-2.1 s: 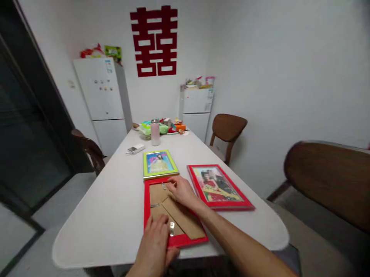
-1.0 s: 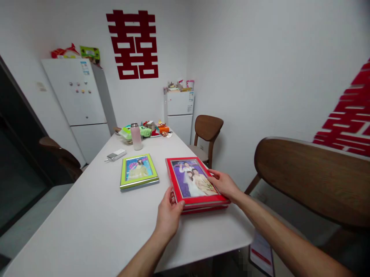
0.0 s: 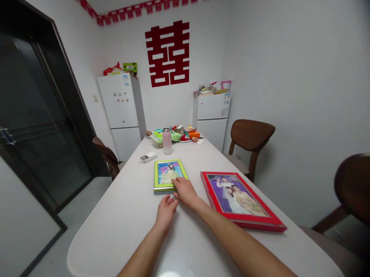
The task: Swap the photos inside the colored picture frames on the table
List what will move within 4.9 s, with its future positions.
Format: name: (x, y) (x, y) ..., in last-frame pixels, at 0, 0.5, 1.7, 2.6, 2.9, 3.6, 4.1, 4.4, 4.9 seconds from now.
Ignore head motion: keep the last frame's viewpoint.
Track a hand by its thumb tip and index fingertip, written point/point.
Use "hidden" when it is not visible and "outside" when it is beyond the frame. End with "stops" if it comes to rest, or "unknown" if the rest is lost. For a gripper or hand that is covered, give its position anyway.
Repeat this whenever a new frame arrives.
lime green picture frame: (171, 174) (165, 192) (181, 240) stops
larger brown backing board with stand: hidden hidden (183, 236) (182, 235) (182, 235) (183, 233) (181, 232) (162, 224) (129, 234)
photo of woman in gown with beige paper insert: (170, 173) (166, 191) hidden hidden hidden hidden hidden hidden (167, 234)
left hand: (176, 197)/(174, 194) (162, 204)/(162, 199) outside/(203, 271) (158, 241)/(157, 217) (157, 242)/(156, 218) (158, 241)/(158, 216) (162, 235)/(157, 215) (151, 219)/(154, 216) (118, 230)/(118, 223)
right hand: (176, 192)/(173, 184) (166, 208)/(166, 195) (205, 234)/(202, 225) (162, 230)/(164, 234) (172, 215)/(169, 212) (180, 220)/(179, 213) (189, 242)/(183, 225) (175, 233)/(172, 217) (206, 233)/(203, 219)

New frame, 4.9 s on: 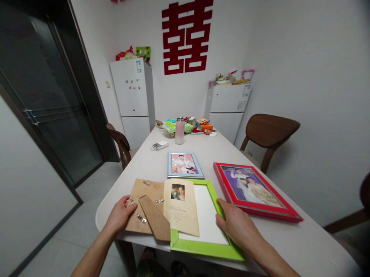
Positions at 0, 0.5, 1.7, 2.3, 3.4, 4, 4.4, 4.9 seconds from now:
lime green picture frame: (202, 215) (199, 218) (196, 212) (195, 214) (190, 212) stops
larger brown backing board with stand: (148, 207) (141, 209) stops
photo of woman in gown with beige paper insert: (186, 209) (186, 209) (192, 203) (192, 205) (192, 190) (193, 204) (199, 208) (192, 206)
left hand: (138, 203)/(137, 198) (153, 214)/(150, 196) (224, 245)/(199, 201) (218, 246)/(199, 206) (169, 191)/(172, 185) (183, 196)/(186, 193) (172, 207)/(169, 194) (175, 222)/(175, 202)
right hand: (219, 214)/(217, 203) (219, 213)/(218, 194) (213, 202)/(220, 188) (209, 207)/(204, 199) (206, 190)/(202, 184) (203, 190)/(198, 185) (204, 196)/(201, 189) (197, 194)/(192, 189)

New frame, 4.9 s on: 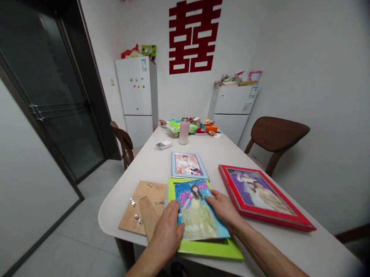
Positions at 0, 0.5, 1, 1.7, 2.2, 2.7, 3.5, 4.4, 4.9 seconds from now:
larger brown backing board with stand: (144, 207) (144, 207) (144, 207) (144, 207) (144, 207) (144, 207) (144, 207) (146, 208) (176, 207)
photo of woman in gown with beige paper insert: (198, 209) (198, 208) (201, 198) (190, 185) (195, 199) (197, 212) (196, 208) (197, 211) (197, 211)
left hand: (180, 224)/(181, 204) (180, 224)/(182, 206) (181, 198)/(172, 183) (202, 196)/(195, 181) (179, 189)/(183, 186) (179, 189)/(181, 187) (181, 221)/(178, 199) (133, 243)/(135, 214) (165, 236)/(164, 212)
right hand: (204, 197)/(198, 191) (205, 195)/(204, 194) (210, 184)/(208, 177) (198, 201)/(192, 188) (183, 224)/(175, 220) (206, 192)/(198, 185) (203, 196)/(196, 192) (146, 246)/(148, 215) (195, 232)/(185, 214)

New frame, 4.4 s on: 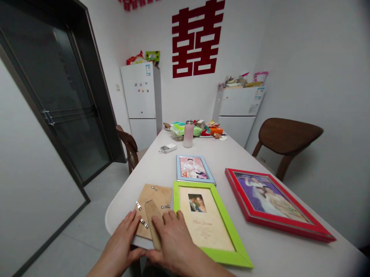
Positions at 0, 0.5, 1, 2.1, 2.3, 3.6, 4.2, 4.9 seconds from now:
larger brown backing board with stand: (151, 212) (182, 212) (203, 214) stops
left hand: (139, 247)/(141, 217) (172, 241)/(170, 216) (199, 248)/(194, 222) (201, 266)/(195, 245) (200, 265)/(195, 244) stops
right hand: (152, 250)/(154, 219) (203, 238)/(191, 218) (226, 245)/(214, 226) (219, 212)/(214, 214) (220, 212)/(214, 211) (208, 235)/(196, 227) (210, 245)/(197, 242) (184, 212)/(182, 217)

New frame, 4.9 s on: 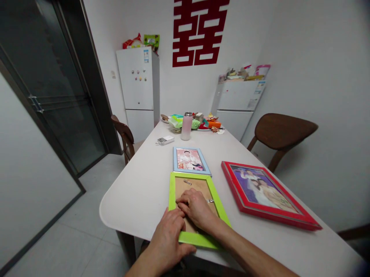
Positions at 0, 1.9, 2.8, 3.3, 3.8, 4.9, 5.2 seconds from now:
lime green picture frame: (197, 207) (270, 176) (262, 183) (265, 186) stops
photo of woman in gown with beige paper insert: hidden (268, 174) (261, 181) (264, 184) stops
light blue picture frame: (190, 161) (190, 161) (190, 161) (191, 178) (198, 208) (201, 205) (202, 205)
pink photo of man with beige paper insert: (190, 160) (190, 160) (190, 160) (190, 177) (196, 205) hidden hidden
left hand: (192, 251)/(189, 233) (261, 190)/(249, 185) (227, 183)/(221, 176) (202, 208)/(196, 194) (206, 251)/(212, 225) (181, 234)/(179, 210) (191, 240)/(190, 221)
right hand: (179, 203)/(177, 208) (295, 175)/(288, 173) (279, 172)/(279, 168) (215, 195)/(212, 181) (234, 205)/(230, 192) (208, 237)/(199, 214) (201, 223)/(194, 221)

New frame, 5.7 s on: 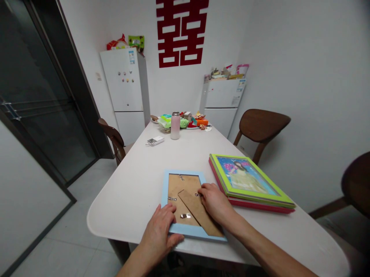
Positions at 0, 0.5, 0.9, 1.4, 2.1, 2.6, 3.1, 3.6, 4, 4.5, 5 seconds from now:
smaller brown backing board with stand: (188, 200) (188, 200) (188, 200) (189, 199) (169, 192) (140, 198) (134, 199) stops
pink photo of man with beige paper insert: hidden hidden hidden hidden (193, 184) (193, 184) (187, 191) (153, 196) (160, 204) (157, 195) (171, 188)
left hand: (180, 238)/(179, 224) (180, 234)/(180, 221) (179, 236)/(178, 223) (181, 236)/(180, 222) (156, 190)/(156, 186) (129, 195)/(126, 187) (202, 216)/(204, 189) (139, 198)/(136, 189) (144, 215)/(141, 205) (160, 226)/(167, 197) (160, 196)/(155, 182)
right hand: (202, 194)/(199, 198) (176, 198)/(176, 201) (178, 182)/(178, 184) (185, 188)/(183, 179) (187, 197)/(183, 185) (209, 197)/(208, 183) (202, 187)/(208, 170) (208, 194)/(209, 182) (200, 197)/(199, 186) (168, 190)/(163, 182) (185, 184)/(181, 178)

